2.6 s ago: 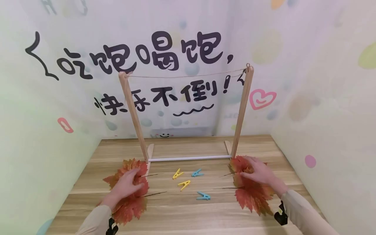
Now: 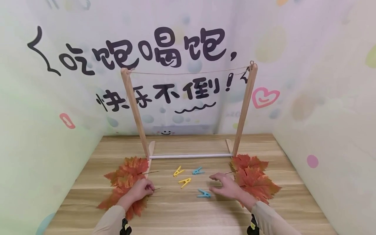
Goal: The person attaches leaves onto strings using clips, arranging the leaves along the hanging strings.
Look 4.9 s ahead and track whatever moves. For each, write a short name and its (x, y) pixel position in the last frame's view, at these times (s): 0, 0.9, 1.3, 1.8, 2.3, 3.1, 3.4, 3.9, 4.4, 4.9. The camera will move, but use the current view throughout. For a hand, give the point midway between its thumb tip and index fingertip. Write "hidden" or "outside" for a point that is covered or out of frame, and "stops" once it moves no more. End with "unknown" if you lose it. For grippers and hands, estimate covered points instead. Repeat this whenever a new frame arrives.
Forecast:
red-orange maple leaf: (122, 201) (135, 187) (140, 177) (151, 167) (154, 161) (157, 154) (158, 148) (154, 136) (153, 126) (151, 118)
blue clothespin: (204, 194) (203, 193) (202, 192) (202, 192) (202, 184) (202, 148) (199, 138) (194, 133) (191, 124) (186, 112)
left hand: (153, 190) (153, 165) (154, 155) (156, 149) (155, 144) (156, 137) (157, 131) (155, 116) (154, 104) (152, 97)
right hand: (209, 183) (200, 190) (196, 194) (196, 195) (197, 186) (197, 148) (197, 140) (194, 132) (191, 123) (185, 111)

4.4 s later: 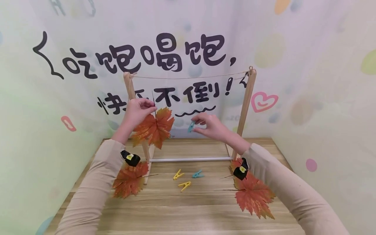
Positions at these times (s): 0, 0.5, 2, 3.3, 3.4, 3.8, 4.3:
red-orange maple leaf: (154, 128) (152, 121) (156, 115) (154, 112) (153, 111) (154, 113) (151, 115)
blue clothespin: (192, 127) (187, 115) (157, 74) (156, 75) stops
left hand: (155, 107) (154, 100) (152, 90) (151, 90) (151, 90) (151, 90) (155, 97)
right hand: (191, 126) (186, 114) (160, 71) (161, 71) (164, 72) (176, 86) (198, 111)

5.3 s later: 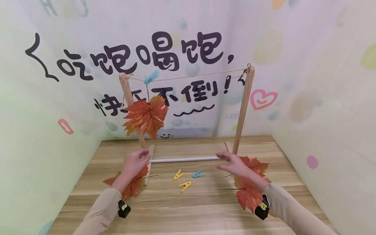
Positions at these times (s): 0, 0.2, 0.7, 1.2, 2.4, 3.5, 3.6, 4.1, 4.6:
red-orange maple leaf: (129, 181) (129, 181) (129, 181) (127, 179) (142, 176) (148, 179) (149, 179) (159, 174) (165, 163)
blue clothespin: (197, 174) (197, 174) (197, 174) (197, 174) (197, 174) (197, 176) (197, 176) (197, 174) (200, 162)
left hand: (150, 154) (151, 162) (154, 172) (154, 176) (157, 160) (159, 163) (159, 163) (162, 155) (167, 141)
right hand: (215, 160) (215, 163) (215, 168) (214, 170) (203, 171) (201, 177) (200, 177) (200, 175) (203, 163)

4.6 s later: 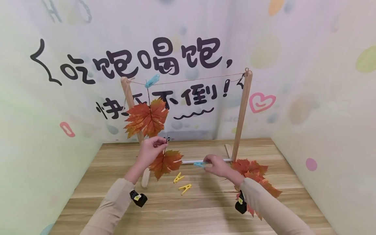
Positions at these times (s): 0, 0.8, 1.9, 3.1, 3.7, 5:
red-orange maple leaf: (165, 163) (172, 145) (178, 124) (178, 120) (178, 120) (174, 117)
blue clothespin: (200, 164) (205, 152) (207, 143) (190, 95) (181, 72) (175, 80)
left hand: (167, 144) (174, 125) (178, 99) (173, 93) stops
right hand: (203, 166) (207, 153) (211, 144) (193, 93) (185, 70) (177, 76)

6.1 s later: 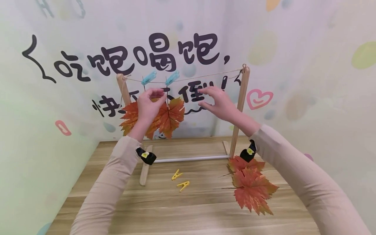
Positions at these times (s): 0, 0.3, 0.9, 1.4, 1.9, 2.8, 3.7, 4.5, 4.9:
red-orange maple leaf: (254, 190) (254, 190) (254, 190) (254, 190) (254, 190) (255, 186) (257, 193) (249, 189) (242, 188)
left hand: (164, 93) (169, 103) (178, 135) (181, 151) (182, 164) (181, 178) (182, 185) (180, 189) (180, 189)
right hand: (197, 98) (205, 111) (216, 144) (217, 165) (221, 180) (222, 189) (223, 186) (218, 176) (211, 175)

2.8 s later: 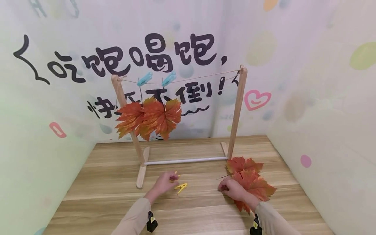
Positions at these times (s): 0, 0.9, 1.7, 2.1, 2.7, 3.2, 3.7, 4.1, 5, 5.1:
red-orange maple leaf: (253, 189) (255, 197) (246, 193) (239, 192) (234, 190) (235, 180) (231, 172) (222, 159) (212, 139) (211, 137)
yellow clothespin: (181, 187) (181, 188) (181, 188) (181, 188) (181, 188) (180, 171) (180, 147) (178, 128) (178, 90) (178, 84)
left hand: (178, 181) (179, 187) (178, 191) (177, 192) (177, 189) (177, 170) (175, 147) (173, 128) (172, 90) (172, 85)
right hand: (220, 191) (221, 188) (215, 178) (209, 177) (206, 173) (207, 163) (204, 149) (199, 135) (198, 111) (198, 109)

